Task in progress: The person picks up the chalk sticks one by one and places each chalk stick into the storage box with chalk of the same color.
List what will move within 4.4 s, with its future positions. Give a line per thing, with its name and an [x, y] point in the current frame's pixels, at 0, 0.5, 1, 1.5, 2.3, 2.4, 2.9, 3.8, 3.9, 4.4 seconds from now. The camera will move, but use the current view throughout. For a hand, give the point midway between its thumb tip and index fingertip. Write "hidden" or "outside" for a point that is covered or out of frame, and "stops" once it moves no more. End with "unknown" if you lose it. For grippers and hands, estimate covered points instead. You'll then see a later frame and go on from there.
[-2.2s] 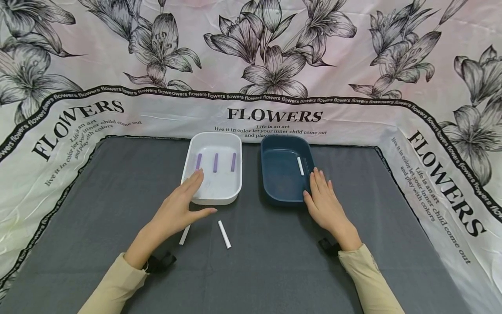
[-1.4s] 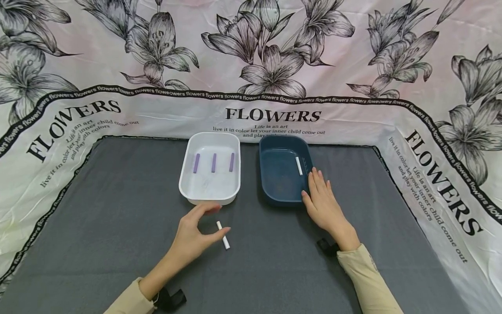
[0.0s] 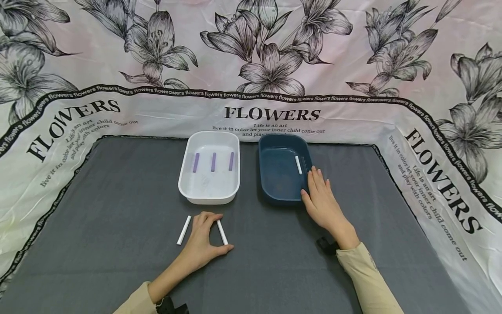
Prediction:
white chalk stick: [222, 232] [225, 230] [236, 225] [250, 218] [259, 202] [261, 199] [267, 188] [279, 171] [280, 168] [282, 158]
left hand: [233, 230] [235, 227] [246, 223] [259, 216] [268, 200] [269, 197] [275, 187] [287, 171] [288, 168] [290, 157]

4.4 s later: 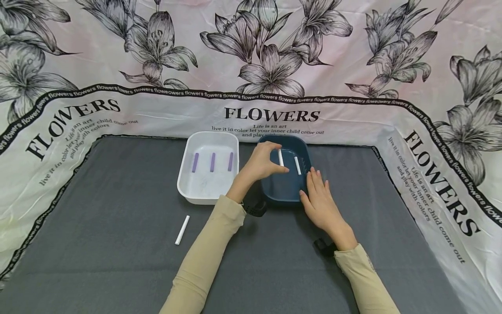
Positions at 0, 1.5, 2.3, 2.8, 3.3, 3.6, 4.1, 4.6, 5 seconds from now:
left hand: [289, 157] [292, 151] [291, 166] [293, 166] [293, 167] [294, 165] [298, 157] [299, 154] [298, 149]

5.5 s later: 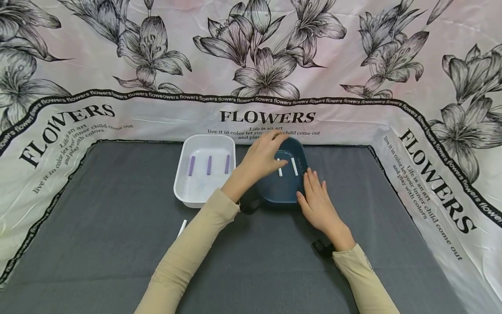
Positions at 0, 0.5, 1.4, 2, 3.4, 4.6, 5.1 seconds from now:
white chalk stick: [181, 229] [181, 229] [181, 229] [181, 229] [179, 238] [199, 233] [213, 230]
left hand: [292, 149] [276, 158] [232, 182] [200, 228] [189, 235] [207, 230] [221, 226]

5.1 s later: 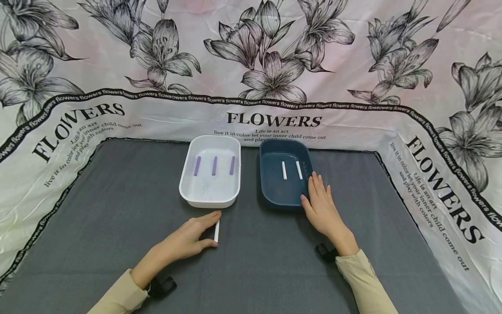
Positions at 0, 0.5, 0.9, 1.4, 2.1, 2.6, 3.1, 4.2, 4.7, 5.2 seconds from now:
white chalk stick: [217, 230] [230, 232] [243, 231] [252, 225] [262, 206] [268, 192] [269, 178] [270, 155] hidden hidden
left hand: [224, 227] [237, 229] [248, 229] [258, 223] [269, 205] [275, 191] [276, 176] [277, 153] [278, 161] [280, 166]

